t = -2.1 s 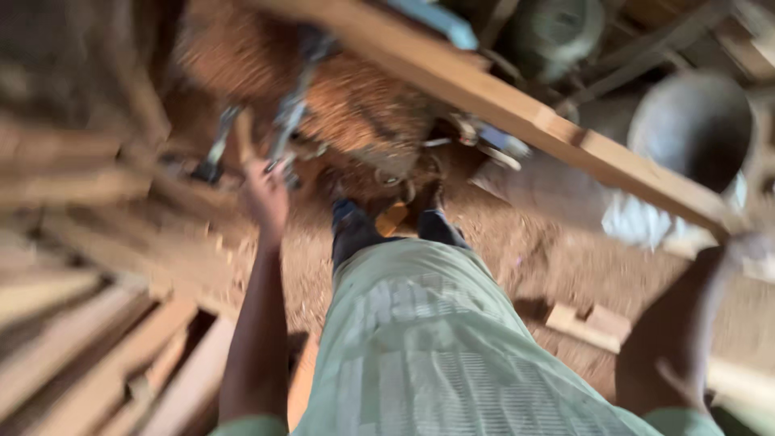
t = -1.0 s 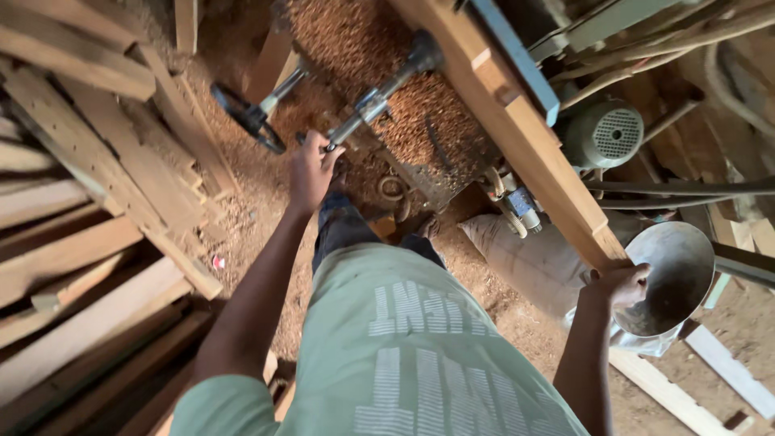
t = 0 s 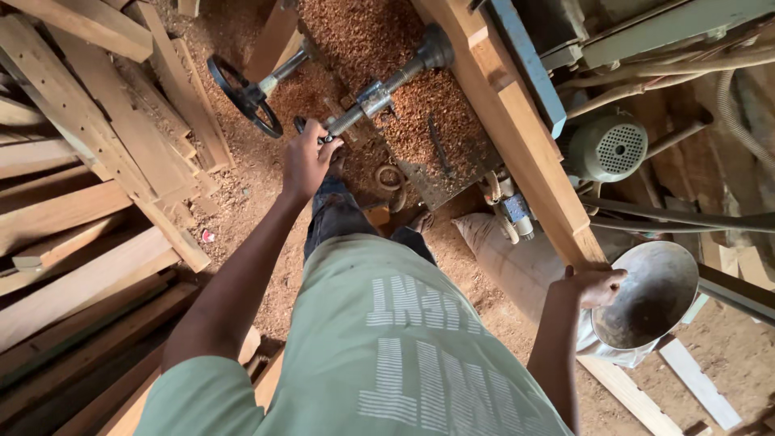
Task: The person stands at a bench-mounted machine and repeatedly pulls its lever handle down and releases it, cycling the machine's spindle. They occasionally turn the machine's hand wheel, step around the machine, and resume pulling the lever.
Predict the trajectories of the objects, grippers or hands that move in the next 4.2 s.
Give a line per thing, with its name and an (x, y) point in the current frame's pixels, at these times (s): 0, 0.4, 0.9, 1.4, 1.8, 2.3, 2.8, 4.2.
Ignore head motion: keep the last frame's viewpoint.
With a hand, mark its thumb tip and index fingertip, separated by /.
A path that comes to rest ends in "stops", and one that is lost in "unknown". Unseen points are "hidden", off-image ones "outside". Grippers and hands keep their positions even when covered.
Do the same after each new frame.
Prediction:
long notched wooden beam: (518, 127) (518, 118) (520, 126) (525, 120) (528, 117) (523, 128) (503, 122) outside
left hand: (341, 140)/(322, 135) (342, 140)/(323, 137) (342, 140)/(322, 135) (326, 117)/(340, 126) (339, 115)/(336, 114) (401, 196)/(384, 188) (327, 125)/(313, 136) (391, 189)/(398, 176)
right hand: (626, 270)/(606, 265) (625, 261)/(601, 254) (619, 254)/(599, 247) (621, 254)/(598, 246) (623, 255)/(597, 244) (622, 256)/(601, 247) (616, 255)/(599, 248) (535, 247)/(544, 252)

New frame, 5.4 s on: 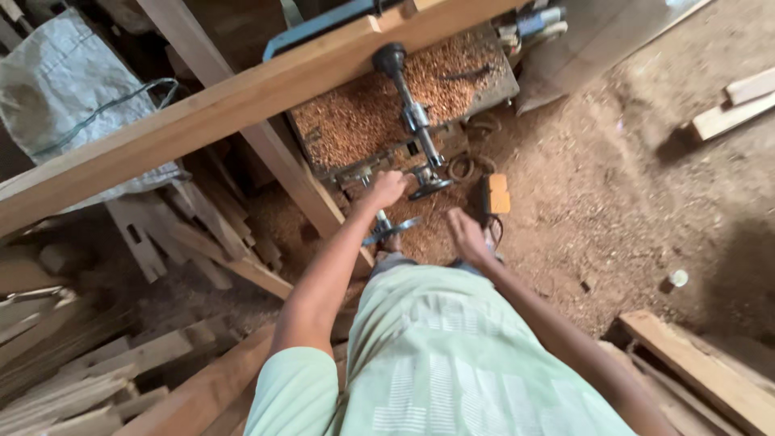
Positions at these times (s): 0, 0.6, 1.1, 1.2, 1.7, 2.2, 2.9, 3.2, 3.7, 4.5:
left hand: (419, 170)/(405, 180) (383, 185)/(379, 191) (374, 225)/(380, 230) (376, 219)/(381, 225) (366, 209)/(379, 215) (367, 209)/(379, 228) (369, 210)/(377, 224) (377, 214)/(379, 232) (372, 213)/(381, 225) (401, 208)/(389, 224)
right hand: (448, 211)/(443, 211) (395, 238)/(408, 227) (373, 253)/(408, 243) (375, 251)/(405, 247) (363, 255)/(393, 250) (363, 256)/(392, 249) (372, 252)/(396, 248) (379, 249)/(412, 245) (376, 250)/(400, 246) (394, 234)/(401, 232)

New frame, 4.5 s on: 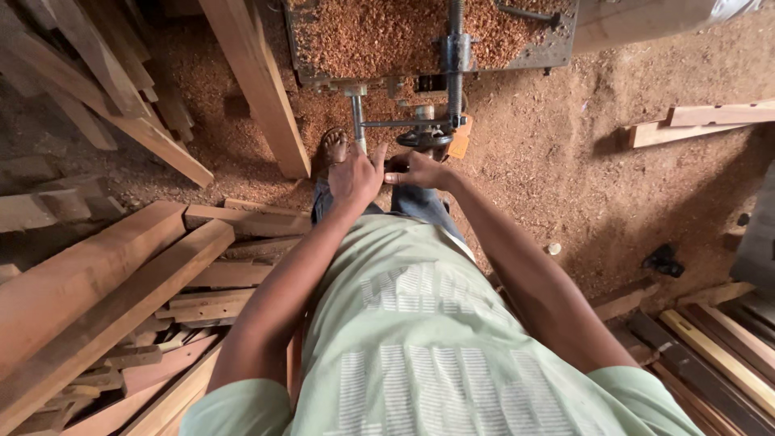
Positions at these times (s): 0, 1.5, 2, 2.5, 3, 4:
left hand: (381, 144)/(358, 152) (366, 149)/(357, 152) (366, 150)/(356, 154) (353, 147)/(349, 152) (359, 145)/(349, 158) (360, 147)/(351, 158)
right hand: (373, 181)/(373, 171) (374, 180)/(377, 169) (370, 184)/(378, 175) (355, 188)/(381, 185) (363, 185)/(384, 186) (364, 186)/(387, 188)

